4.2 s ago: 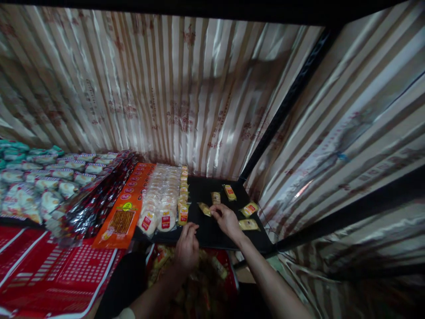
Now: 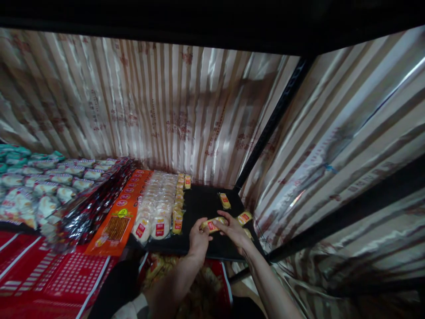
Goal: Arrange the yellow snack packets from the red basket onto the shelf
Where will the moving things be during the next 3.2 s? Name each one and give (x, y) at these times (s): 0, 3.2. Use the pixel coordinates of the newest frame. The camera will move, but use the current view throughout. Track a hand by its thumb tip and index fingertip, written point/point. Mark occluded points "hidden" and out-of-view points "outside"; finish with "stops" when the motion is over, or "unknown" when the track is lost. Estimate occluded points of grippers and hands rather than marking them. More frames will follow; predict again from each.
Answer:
yellow snack packet: (212, 225) (187, 186)
yellow snack packet: (225, 201) (208, 220)
right hand: (213, 221)/(216, 213) (207, 224)/(208, 221)

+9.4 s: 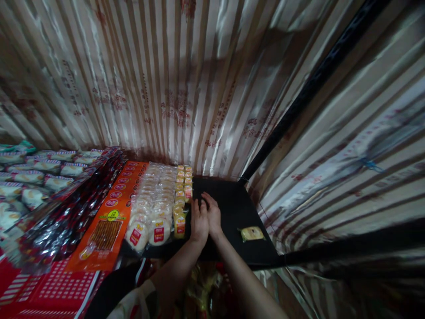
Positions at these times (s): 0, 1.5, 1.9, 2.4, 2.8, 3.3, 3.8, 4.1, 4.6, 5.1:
yellow snack packet: (252, 234) (208, 223) (198, 208) (189, 201) stops
left hand: (201, 207)/(200, 201) (206, 243)/(209, 230) (202, 231)/(199, 217) (198, 218)/(193, 209) (196, 214)/(192, 207) (197, 218)/(192, 209) (197, 218)/(194, 208) (197, 217)/(193, 209) (195, 217)/(193, 208) (209, 256)/(214, 244)
right hand: (209, 204)/(205, 198) (210, 228)/(212, 220) (200, 212)/(203, 207) (191, 202)/(192, 197) (191, 201)/(191, 195) (193, 198)/(193, 192) (192, 198)/(192, 192) (194, 186)/(191, 180) (195, 185)/(192, 180) (213, 220)/(211, 214)

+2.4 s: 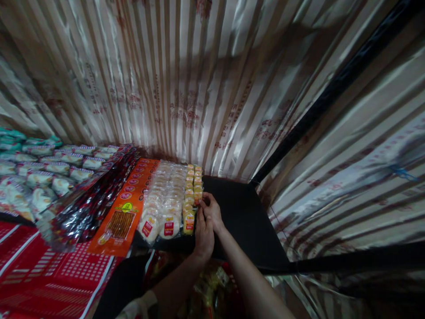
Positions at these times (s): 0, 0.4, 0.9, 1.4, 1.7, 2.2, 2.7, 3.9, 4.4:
left hand: (207, 217)/(201, 207) (205, 212)/(201, 205) (206, 217)/(200, 208) (206, 216)/(202, 207) (206, 216)/(202, 207) (204, 215)/(202, 207) (217, 254)/(223, 243) (187, 298)/(193, 288) (184, 304)/(188, 289)
right hand: (201, 201)/(201, 196) (200, 200)/(200, 194) (202, 197)/(203, 192) (201, 196)/(202, 191) (204, 185)/(201, 179) (204, 184)/(202, 179) (222, 220)/(220, 213) (204, 272)/(199, 266) (203, 275)/(201, 268)

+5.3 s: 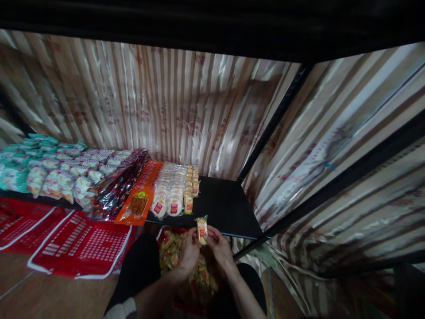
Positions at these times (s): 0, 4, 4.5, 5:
yellow snack packet: (202, 230) (196, 191) stops
yellow snack packet: hidden (194, 243) (204, 206) (199, 200)
left hand: (197, 240)/(199, 231) (192, 249)/(192, 235) (205, 213)/(200, 205) (212, 204)/(210, 198)
right hand: (204, 235)/(205, 228) (198, 248)/(199, 245) (205, 211)/(206, 206) (200, 206)/(199, 198)

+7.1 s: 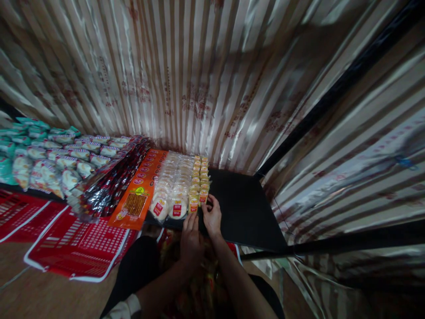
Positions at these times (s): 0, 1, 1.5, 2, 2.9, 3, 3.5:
yellow snack packet: hidden hidden (202, 262) (203, 268) (213, 222) (213, 215) (204, 206)
left hand: (195, 234)/(199, 217) (188, 275)/(194, 272) (191, 272)/(195, 276) (200, 260)/(200, 252) (199, 242)/(200, 233) (199, 241)/(202, 230) (195, 233)/(201, 219)
right hand: (204, 202)/(208, 196) (205, 265)/(202, 257) (206, 269)/(203, 259) (209, 270)/(205, 257) (216, 223)/(217, 215) (215, 217)/(217, 209) (208, 206)/(208, 199)

